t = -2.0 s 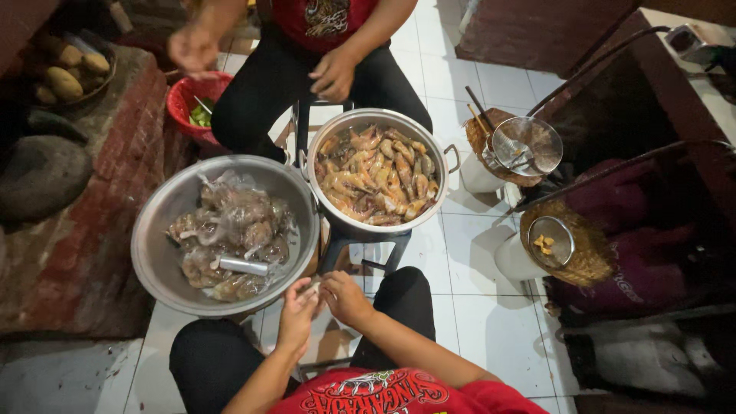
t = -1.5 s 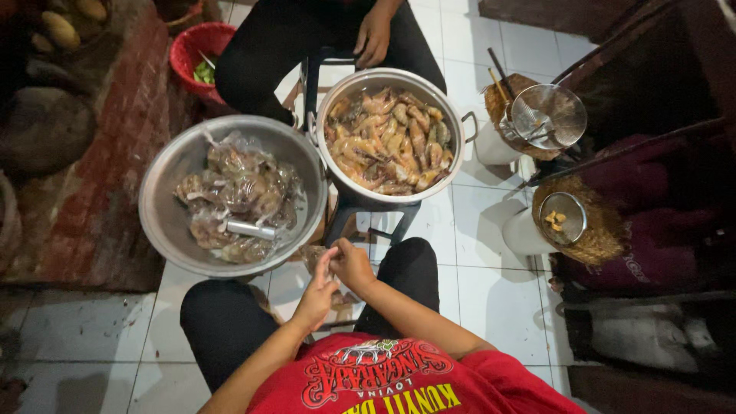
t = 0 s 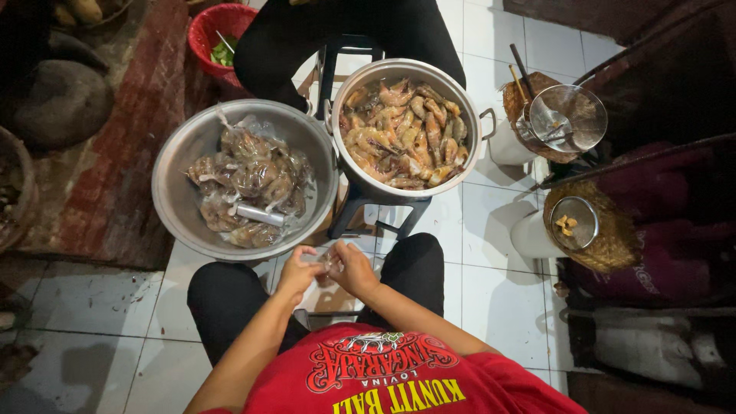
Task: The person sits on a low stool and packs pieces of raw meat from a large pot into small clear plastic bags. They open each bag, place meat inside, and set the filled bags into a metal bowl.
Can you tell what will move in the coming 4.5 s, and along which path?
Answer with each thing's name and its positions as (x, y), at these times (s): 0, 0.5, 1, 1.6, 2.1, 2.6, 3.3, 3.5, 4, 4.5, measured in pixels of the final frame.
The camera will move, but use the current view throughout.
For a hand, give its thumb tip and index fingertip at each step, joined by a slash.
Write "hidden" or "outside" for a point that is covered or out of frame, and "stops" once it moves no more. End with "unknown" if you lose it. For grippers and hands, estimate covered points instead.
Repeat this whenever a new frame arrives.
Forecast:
small filled bag of meat: (322, 261) (324, 268) (328, 265) (233, 228) hidden hidden hidden hidden hidden hidden
roll of clear plastic bags: (260, 215) (260, 215) (260, 215) (260, 215) (260, 215) (236, 230) (296, 258) (299, 263) (256, 235) (276, 231)
clear plastic bag: hidden hidden hidden hidden hidden hidden hidden (326, 245) (388, 210) (393, 217)
left hand: (325, 267)/(317, 252) (325, 265)/(319, 260) (330, 269)/(330, 254) (255, 210)/(257, 202) (250, 226)/(241, 213) (241, 222)/(232, 219) (314, 253)/(284, 219) (317, 254)/(300, 219) (266, 215)/(241, 202) (356, 229)/(362, 205)
right hand: (330, 268)/(334, 255) (326, 275)/(327, 263) (333, 257)/(337, 260) (348, 272)/(345, 259) (354, 282)/(351, 277) (354, 275)/(351, 271) (324, 252)/(322, 250) (337, 242)/(333, 240) (428, 196)/(426, 195) (431, 208)/(428, 205)

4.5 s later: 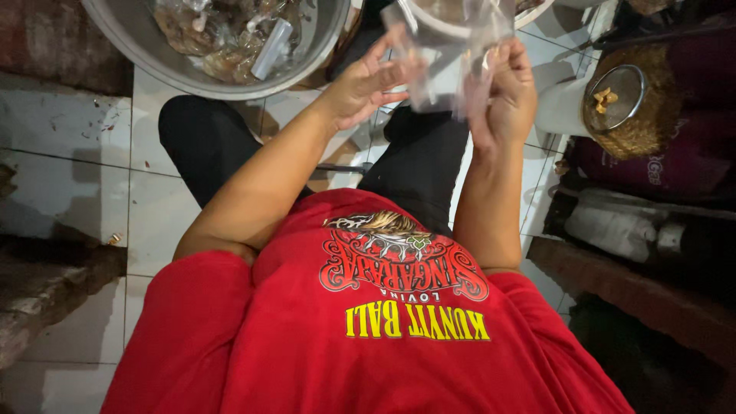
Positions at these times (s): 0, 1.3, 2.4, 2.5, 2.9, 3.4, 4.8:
clear plastic bag: (446, 55) (200, 23) (165, 57) (173, 67) (214, 75) (307, 59) (334, 119)
left hand: (391, 67)/(401, 30) (183, 8)/(161, 1) (128, 62)/(117, 48) (150, 71)/(140, 55) (179, 82)/(176, 64) (172, 66)/(167, 40) (329, 41)/(335, 39)
right hand: (507, 49)/(505, 44) (475, 58)/(480, 51) (293, 22)/outside (297, 22)/(277, 21) (298, 57)/(288, 51) (426, 34)/(430, 30) (326, 89)/(337, 86)

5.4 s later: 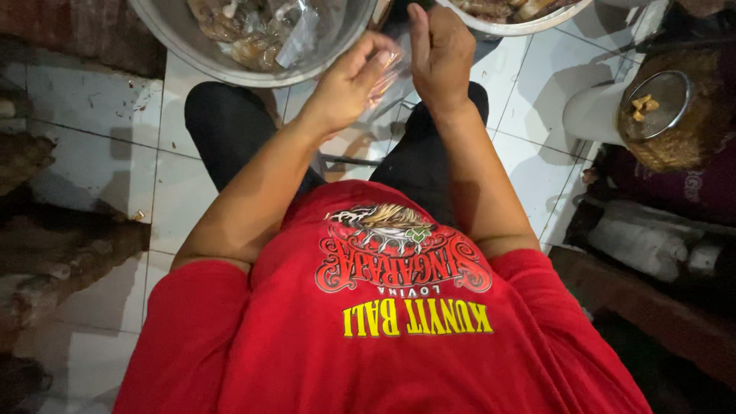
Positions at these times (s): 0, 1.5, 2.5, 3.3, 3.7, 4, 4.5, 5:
clear plastic bag: (388, 75) (365, 63) (284, 53) (332, 55) (372, 70) (405, 69) (384, 72) (397, 69)
left hand: (383, 59)/(391, 55) (370, 71)/(361, 38) outside (178, 8)/(176, 6) (266, 17)/outside (420, 112)/(396, 77) (357, 52)/(354, 55) (393, 105)/(379, 79)
right hand: (411, 12)/(422, 38) (407, 59)/(403, 61) (412, 78)/(411, 70) (464, 56)/(460, 51) (437, 57)/(439, 57) (407, 70)/(426, 71) (433, 56)/(426, 66) (415, 51)/(425, 36)

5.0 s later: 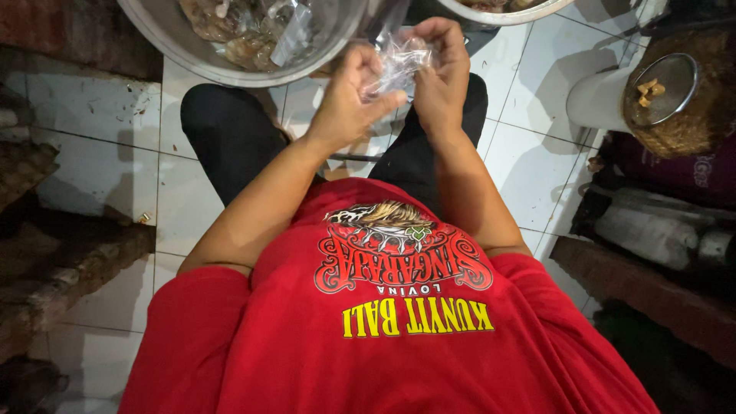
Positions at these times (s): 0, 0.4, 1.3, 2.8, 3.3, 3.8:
clear plastic bag: (394, 63) (379, 52) (370, 64) (390, 39) (393, 7) outside
left hand: (391, 101)/(376, 74) (356, 64)/(344, 35) (353, 53)/(331, 15) (365, 52)/(376, 34) (371, 26)/outside (414, 11)/outside
right hand: (412, 44)/(421, 28) (402, 64)/(408, 29) (381, 75)/(397, 34) outside unknown

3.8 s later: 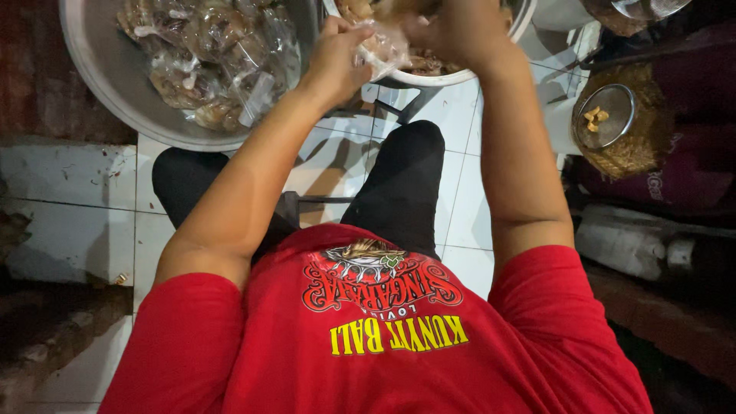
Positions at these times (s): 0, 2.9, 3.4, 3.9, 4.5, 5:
clear plastic bag: (382, 48) (352, 31) (353, 32) (347, 27) (344, 35) (344, 33)
left hand: (369, 70)/(371, 29) (353, 51)/(345, 1) (350, 51)/(343, 2) (342, 48)/(339, 1) (334, 42)/(333, 0) (332, 38)/(327, 2)

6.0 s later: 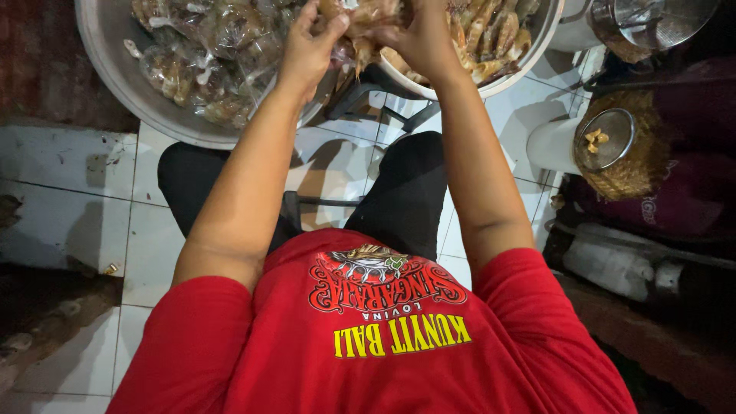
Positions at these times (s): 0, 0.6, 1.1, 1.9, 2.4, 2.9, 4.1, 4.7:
clear plastic bag: (354, 34) (357, 33) (344, 43) (299, 110) (293, 121) (280, 116) (322, 159) (348, 157)
piece of raw meat: (366, 14) (357, 11) (333, 29) (303, 100) (297, 116) (283, 113) (319, 168) hidden
left hand: (346, 17)/(343, 1) (342, 28)/(334, 1) (325, 57)/(311, 29) (299, 128)/(294, 107) (271, 111)/(276, 106) (264, 102)/(270, 96) (299, 126)/(301, 120) (337, 134)/(344, 128)
right hand: (374, 29)/(378, 4) (376, 32)/(374, 26) (376, 29)/(383, 28) (321, 99)/(319, 89) (335, 110)/(337, 104) (411, 53)/(426, 53) (338, 149)/(335, 133) (325, 174)/(329, 134)

